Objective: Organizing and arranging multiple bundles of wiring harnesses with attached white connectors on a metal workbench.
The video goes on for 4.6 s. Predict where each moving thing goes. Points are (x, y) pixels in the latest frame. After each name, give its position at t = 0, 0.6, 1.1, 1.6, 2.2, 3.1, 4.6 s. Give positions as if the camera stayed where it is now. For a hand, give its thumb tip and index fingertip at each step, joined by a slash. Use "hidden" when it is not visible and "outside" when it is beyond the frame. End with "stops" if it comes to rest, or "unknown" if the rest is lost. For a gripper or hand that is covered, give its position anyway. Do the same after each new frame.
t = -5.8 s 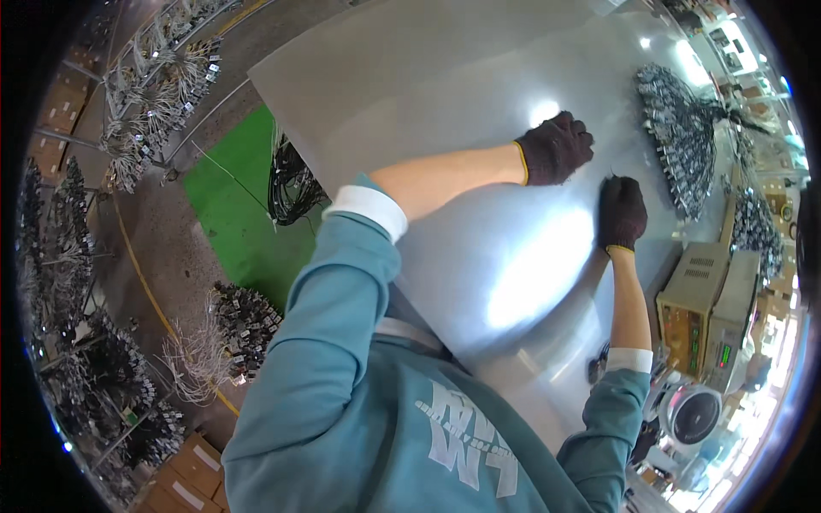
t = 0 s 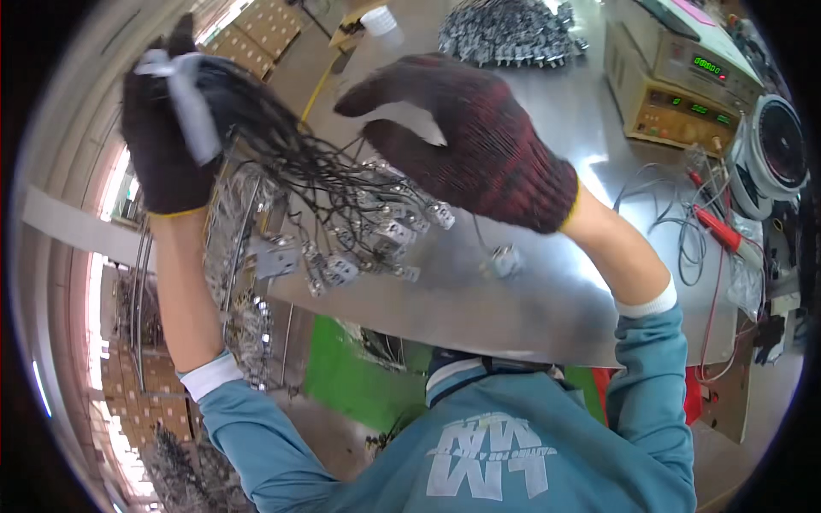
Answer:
bundle of black wires with metal connectors: (301, 167) (399, 80) (409, 102) (407, 108) (428, 109) (434, 139) (468, 182)
left hand: (141, 75)/(169, 51) (324, 19)/(340, 10) (322, 23)/(338, 18) (321, 23)/(339, 13) (344, 44)/(394, 25) (348, 55)/(377, 49) (459, 161)/(491, 149)
right hand: (377, 151)/(359, 117) (384, 193)/(367, 156) (382, 225)/(377, 199) (422, 257)/(419, 249) (434, 122)/(441, 65) (444, 51)/(434, 40) (441, 225)/(434, 183)

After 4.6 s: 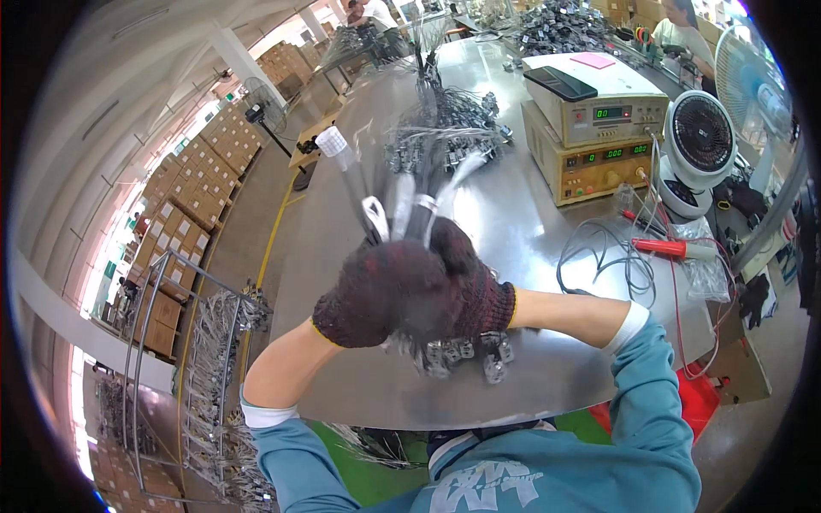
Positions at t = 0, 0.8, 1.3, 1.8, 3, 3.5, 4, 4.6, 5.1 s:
bundle of black wires with metal connectors: (423, 289) (426, 285) (419, 285) (426, 297) (423, 295) (424, 251) (429, 256) (445, 249) (443, 251)
left hand: (411, 276)/(434, 261) (380, 351)/(388, 350) (382, 356)/(383, 344) (376, 354)/(381, 350) (366, 315)/(371, 305) (363, 247)/(357, 241) (376, 246)/(376, 240) (371, 244)/(371, 238) (366, 242)/(366, 237)
right hand: (411, 326)/(399, 294) (413, 321)/(408, 319) (341, 359)/(330, 325) (292, 393)/(294, 383) (415, 319)/(420, 302) (509, 290)/(501, 240) (514, 274)/(513, 234) (461, 377)/(440, 369) (467, 379)/(447, 355)

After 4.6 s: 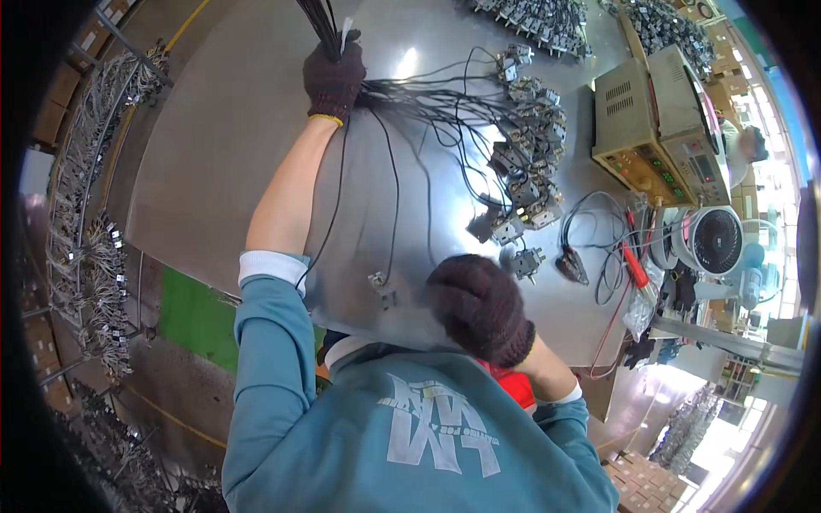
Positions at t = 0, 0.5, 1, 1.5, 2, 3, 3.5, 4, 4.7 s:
bundle of black wires with metal connectors: (443, 105) (438, 105) (442, 110) (442, 111) (436, 114) (438, 114) (437, 115) (435, 116) (416, 113)
left hand: (354, 45)/(356, 38) (349, 39)/(351, 33) (349, 41)/(351, 32) (349, 38)/(353, 33) (350, 40)/(353, 32) (353, 38)/(356, 32) (357, 41)/(360, 35) (359, 40)/(356, 32) (367, 29)/(354, 17)
right hand: (436, 307)/(422, 294) (430, 301)/(425, 268) (502, 278)/(511, 258) (426, 304)/(420, 267) (500, 251)/(512, 243) (502, 286)/(513, 272) (468, 293)/(487, 267) (502, 284)/(510, 271) (440, 282)/(465, 232)

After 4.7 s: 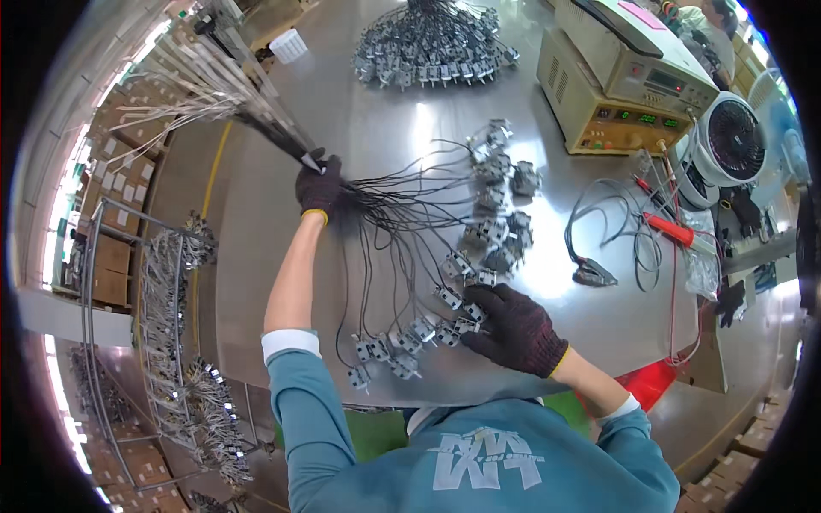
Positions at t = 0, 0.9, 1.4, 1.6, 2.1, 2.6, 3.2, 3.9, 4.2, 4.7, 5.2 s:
bundle of black wires with metal connectors: (398, 212) (404, 201) (408, 197) (405, 200) (402, 199) (400, 199) (402, 189) (404, 192) (409, 197) (410, 201) (402, 209)
left hand: (335, 158)/(322, 151) (450, 329)/(432, 272) (435, 326)/(431, 248) (422, 332)/(424, 257) (430, 330)/(426, 283) (461, 317)/(456, 271) (474, 272)/(466, 239) (500, 275)/(487, 226) (496, 280)/(499, 223) (496, 297)/(485, 249) (502, 301)/(491, 259)
right hand: (469, 341)/(473, 292) (454, 322)/(457, 289) (462, 302)/(460, 281) (471, 297)/(479, 276) (452, 318)/(442, 290) (461, 295)/(474, 262) (478, 258)/(492, 236) (517, 265)/(539, 227) (515, 266)/(530, 224) (515, 293)/(518, 253) (508, 240)/(509, 211)

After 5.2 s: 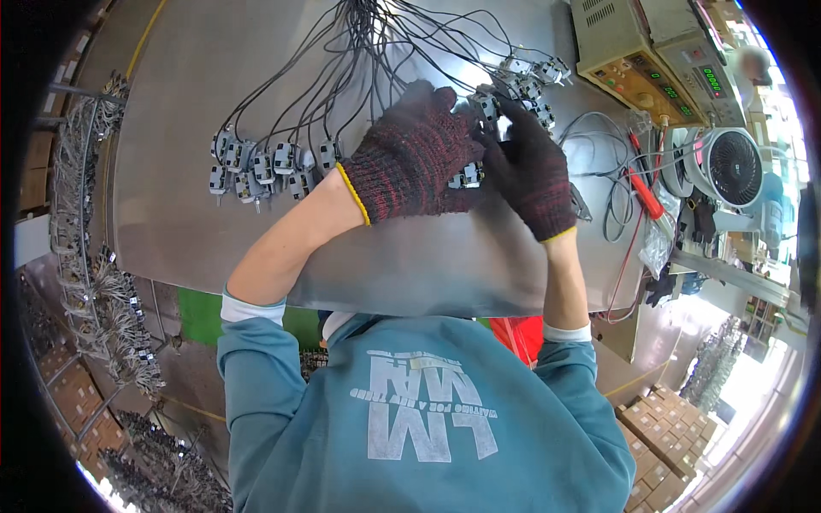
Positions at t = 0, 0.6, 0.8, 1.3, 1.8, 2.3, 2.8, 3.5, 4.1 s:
left hand: (469, 200)/(467, 147) (481, 179)/(480, 133) (484, 197)/(501, 146) (487, 193)/(496, 149) (487, 227)/(496, 168) (482, 211)/(479, 170) (477, 203)/(483, 148) (471, 205)/(491, 145) (493, 210)/(516, 154)
right hand: (491, 133)/(502, 102) (492, 184)/(495, 153) (495, 201)/(501, 159) (512, 164)/(537, 124) (505, 197)/(506, 169) (490, 133)/(505, 90) (500, 170)/(500, 141) (514, 146)/(515, 116) (543, 172)/(554, 147)

